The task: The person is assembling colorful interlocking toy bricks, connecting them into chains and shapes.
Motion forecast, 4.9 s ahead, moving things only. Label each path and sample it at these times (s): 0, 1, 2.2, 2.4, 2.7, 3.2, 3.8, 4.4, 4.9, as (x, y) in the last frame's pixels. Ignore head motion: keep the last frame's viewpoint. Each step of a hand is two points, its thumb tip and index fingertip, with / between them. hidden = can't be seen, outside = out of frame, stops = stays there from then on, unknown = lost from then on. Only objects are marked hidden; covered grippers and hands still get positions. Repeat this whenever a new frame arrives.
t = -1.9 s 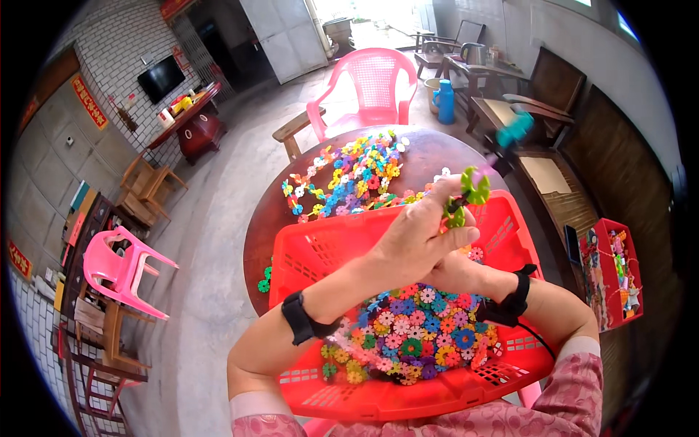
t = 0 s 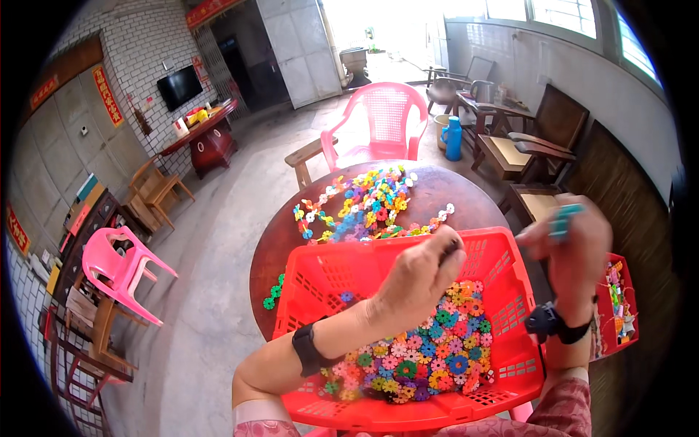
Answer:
chain of colorful interlocking flower bricks: (450, 251) (451, 287) (458, 287) (450, 291) (456, 290) (456, 283) (449, 301) (460, 294) (443, 298)
left hand: (459, 259)/(453, 250) (439, 289)/(446, 277) (436, 281)/(429, 278) (438, 273)/(439, 252) (446, 281)/(457, 240) (453, 302)/(446, 275) (441, 306)/(437, 295) (440, 306)/(461, 269) (433, 304)/(428, 290)
right hand: (565, 202)/(542, 209) (468, 269)/(468, 279) (458, 280)/(456, 291) (455, 302)/(452, 291) (442, 307)/(440, 265) (441, 312)/(471, 284) (433, 324)/(455, 304) (467, 298)/(469, 282) (436, 308)/(459, 292)

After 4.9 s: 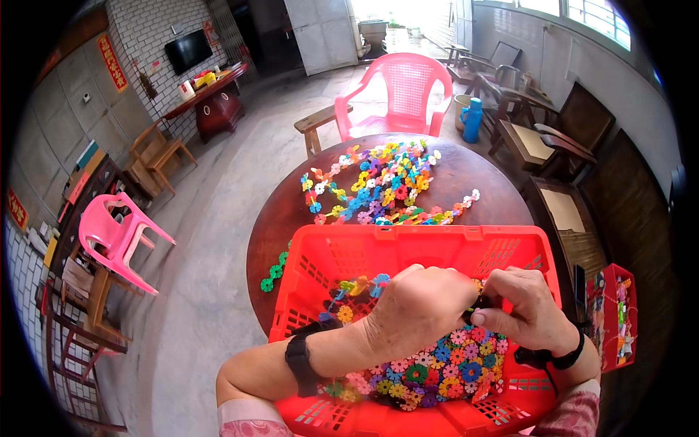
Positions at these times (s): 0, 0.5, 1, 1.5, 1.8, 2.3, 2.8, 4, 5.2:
chain of colorful interlocking flower bricks: (476, 307) (476, 309) (490, 302) (475, 300) (485, 297) (472, 306) (476, 299) (463, 298) (468, 308)
left hand: (462, 311)/(460, 295) (456, 319)/(452, 312) (463, 309)/(488, 280) (454, 310)/(457, 295) (462, 310)/(481, 278) (466, 312)/(476, 270) (461, 310)/(465, 290) (457, 301)/(477, 257) (461, 306)/(475, 249)
right hand: (470, 320)/(496, 302) (475, 331)/(499, 325) (482, 327)/(495, 309) (466, 323)/(476, 308) (481, 321)/(493, 304) (469, 312)/(473, 305) (489, 317)/(498, 312) (472, 303)/(484, 288) (464, 323)/(475, 285)

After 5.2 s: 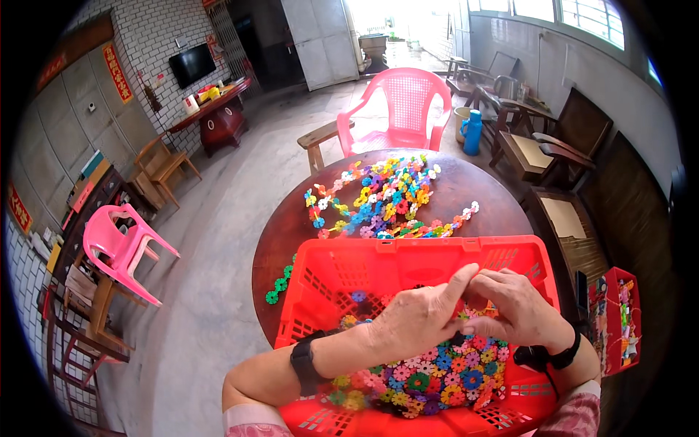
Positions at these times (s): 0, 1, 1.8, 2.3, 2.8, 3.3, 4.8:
left hand: (459, 314)/(471, 259) (448, 347)/(450, 324) (473, 333)/(465, 320) (450, 315)/(466, 277) (460, 318)/(469, 266) (460, 328)/(456, 314) (469, 333)/(470, 308)
right hand: (461, 329)/(471, 294) (467, 334)/(477, 319) (594, 261)/(570, 278) (471, 307)/(465, 272) (453, 316)/(456, 303) (459, 317)/(470, 315) (479, 306)/(490, 299)

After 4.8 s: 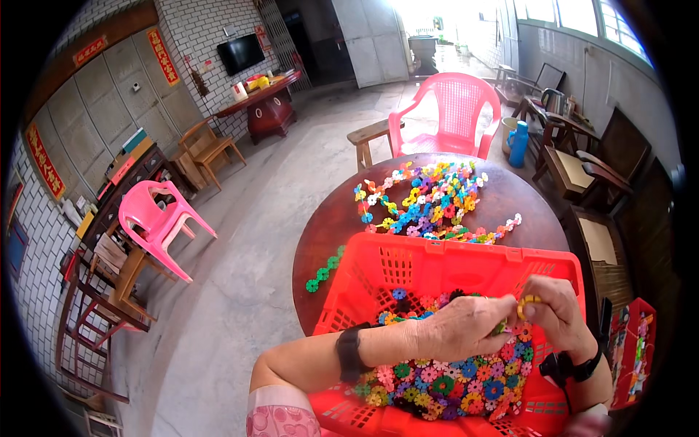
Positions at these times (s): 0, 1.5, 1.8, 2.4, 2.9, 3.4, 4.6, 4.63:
chain of colorful interlocking flower bricks: (511, 317) (500, 313) (501, 307) (497, 327) (504, 320) (512, 331) (494, 283) (494, 282)
left hand: (503, 340)/(507, 316) (495, 319)/(515, 275) (498, 317)/(509, 268) (484, 337)/(484, 322) (500, 342)/(499, 325) (505, 336)/(494, 337) (499, 290)/(507, 282) (498, 291)/(506, 282)
right hand: (518, 314)/(528, 309) (499, 350)/(508, 318) (499, 319)/(501, 312) (501, 323)/(507, 328) (510, 314)/(520, 319) (507, 313)/(512, 324) (478, 334)/(482, 321) (480, 333)/(485, 320)

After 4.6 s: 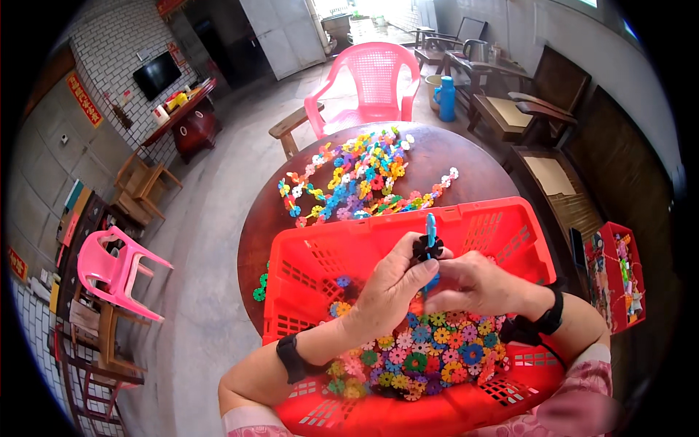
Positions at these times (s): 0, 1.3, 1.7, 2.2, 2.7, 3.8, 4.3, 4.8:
chain of colorful interlocking flower bricks: (428, 251) (459, 288) (442, 289) (427, 284) (428, 278) (413, 287) (425, 277) (416, 272)
left hand: (433, 261)/(443, 248) (441, 264)/(442, 242) (439, 289)/(447, 224) (418, 263)/(441, 224) (429, 267)/(424, 251) (405, 304)/(409, 278) (414, 290)/(409, 271) (394, 280)/(401, 260)
right hand: (427, 309)/(433, 292) (467, 304)/(453, 271) (437, 298)/(430, 273) (439, 292)/(432, 272) (437, 285)/(424, 270) (420, 304)/(418, 281) (424, 288)/(425, 273) (431, 289)/(429, 286)

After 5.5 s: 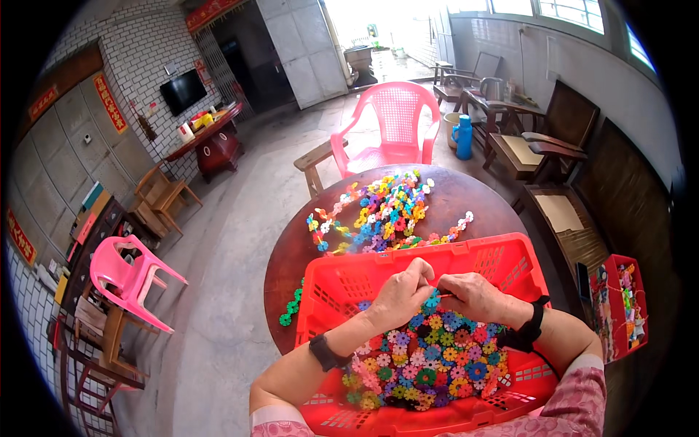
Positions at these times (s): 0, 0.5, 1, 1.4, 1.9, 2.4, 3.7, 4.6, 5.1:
chain of colorful interlocking flower bricks: (434, 299) (434, 305) (443, 295) (435, 298) (435, 297) (431, 300) (441, 314) (439, 325) (433, 321)
left hand: (430, 285)/(426, 274) (429, 310)/(432, 303) (437, 298)/(430, 289) (432, 297)/(430, 294) (430, 299)/(429, 298) (404, 307)/(400, 303) (448, 319)/(447, 306) (426, 324)/(439, 311) (438, 326)/(451, 264)
right hand: (440, 305)/(444, 290) (444, 316)/(446, 306) (440, 306)/(448, 282) (438, 309)/(444, 293) (450, 304)/(446, 295) (466, 305)/(462, 299) (439, 332)/(444, 307) (452, 334)/(465, 327) (434, 315)/(430, 309)

